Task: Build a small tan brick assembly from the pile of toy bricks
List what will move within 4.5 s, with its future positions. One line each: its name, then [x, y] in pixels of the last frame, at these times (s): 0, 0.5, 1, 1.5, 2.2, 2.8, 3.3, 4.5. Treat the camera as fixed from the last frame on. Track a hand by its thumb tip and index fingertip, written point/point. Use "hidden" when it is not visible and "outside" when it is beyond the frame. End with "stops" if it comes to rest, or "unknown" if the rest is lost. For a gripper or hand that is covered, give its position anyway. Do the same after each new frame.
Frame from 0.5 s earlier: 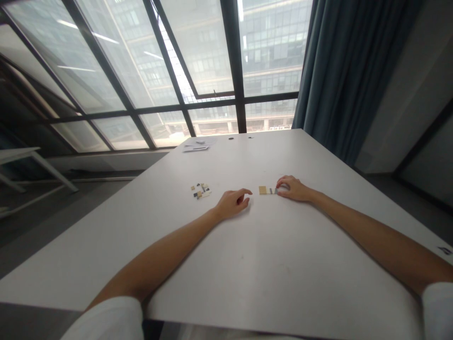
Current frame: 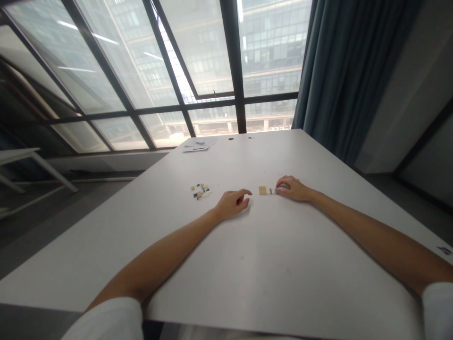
left hand: [246, 201]/[250, 195] [246, 202]/[249, 202] [249, 204]/[243, 209] [250, 204]/[245, 209] [250, 204]/[244, 209] [215, 169]/[213, 174] [193, 185]/[192, 182] [194, 191]/[192, 189]
right hand: [278, 190]/[277, 188] [285, 166]/[282, 171] [259, 212]/[267, 216] stops

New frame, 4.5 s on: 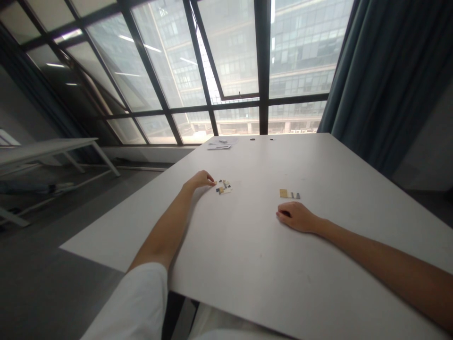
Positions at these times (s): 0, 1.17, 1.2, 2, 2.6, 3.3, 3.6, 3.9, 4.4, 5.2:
small tan brick: [215, 183] [215, 183] [215, 183] [270, 194] [277, 202] stops
left hand: [215, 186]/[213, 184] [215, 185]/[214, 183] [215, 185]/[214, 183] [266, 196]/[267, 193] [273, 206]/[275, 201] [275, 208]/[276, 200] [274, 205]/[275, 199] stops
right hand: [278, 214]/[287, 219] [279, 214]/[287, 219] [279, 214]/[288, 219] [278, 213]/[286, 219] [280, 202]/[286, 209] [281, 202]/[280, 207] [281, 200]/[279, 199] [281, 204]/[277, 199] stops

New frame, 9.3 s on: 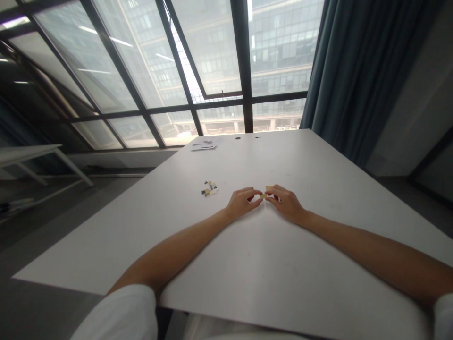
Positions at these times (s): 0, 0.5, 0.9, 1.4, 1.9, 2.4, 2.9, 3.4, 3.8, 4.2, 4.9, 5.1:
small tan brick: [264, 195] [263, 196] [265, 197] [263, 196] [263, 197] [263, 197] [268, 195] [290, 184] [287, 191] stops
right hand: [267, 198]/[265, 196] [266, 199]/[268, 199] [266, 198]/[267, 200] [266, 198]/[264, 198] [266, 201]/[263, 196] [267, 201]/[264, 198] [271, 199]/[270, 195] [292, 185]/[291, 183] [290, 193]/[288, 190] stops

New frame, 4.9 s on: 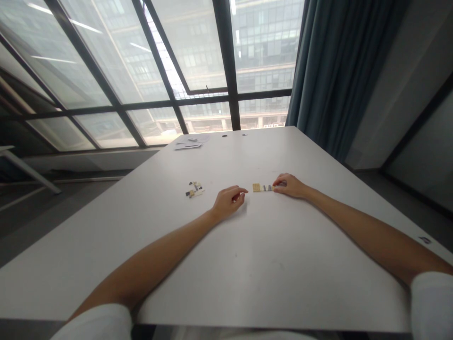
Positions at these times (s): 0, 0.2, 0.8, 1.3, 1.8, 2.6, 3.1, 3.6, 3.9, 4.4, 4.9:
left hand: [242, 195]/[247, 194] [242, 195]/[248, 194] [242, 196]/[248, 195] [245, 200]/[249, 203] [249, 210]/[244, 215] [249, 209]/[244, 214] [249, 208]/[244, 213] [218, 171]/[213, 178] [199, 174]/[198, 176] [195, 186]/[197, 184] [195, 186]/[197, 185]
right hand: [274, 189]/[273, 188] [274, 189]/[273, 187] [274, 190]/[273, 188] [270, 175]/[269, 179] [255, 212]/[263, 214] stops

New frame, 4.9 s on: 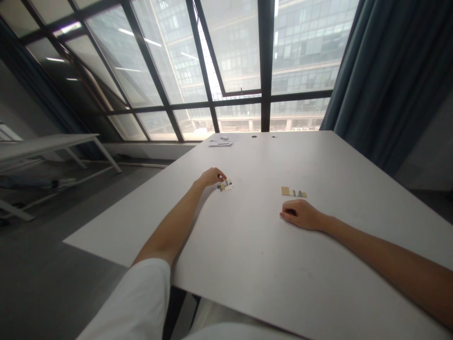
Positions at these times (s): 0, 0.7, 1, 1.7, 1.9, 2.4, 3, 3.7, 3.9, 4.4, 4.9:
thin tan brick: [226, 180] [226, 176] [251, 190] [267, 204] [266, 204] [276, 205] [279, 206] [279, 205] [280, 206] [297, 184] [313, 180]
left hand: [223, 180]/[225, 179] [227, 175]/[225, 175] [249, 189]/[249, 189] [265, 209]/[264, 202] [266, 209]/[265, 203] [273, 208]/[275, 202] [276, 211]/[277, 204] [277, 210]/[277, 203] [277, 210]/[278, 204] [271, 199]/[277, 191] [268, 198]/[274, 191]
right hand: [283, 214]/[290, 218] [283, 214]/[290, 218] [282, 213]/[291, 217] [282, 213]/[288, 217] [281, 214]/[288, 217] [282, 211]/[279, 205] [282, 211]/[281, 207] [283, 211]/[281, 206] [283, 211]/[282, 206] [300, 187]/[301, 184] [314, 183]/[314, 181]

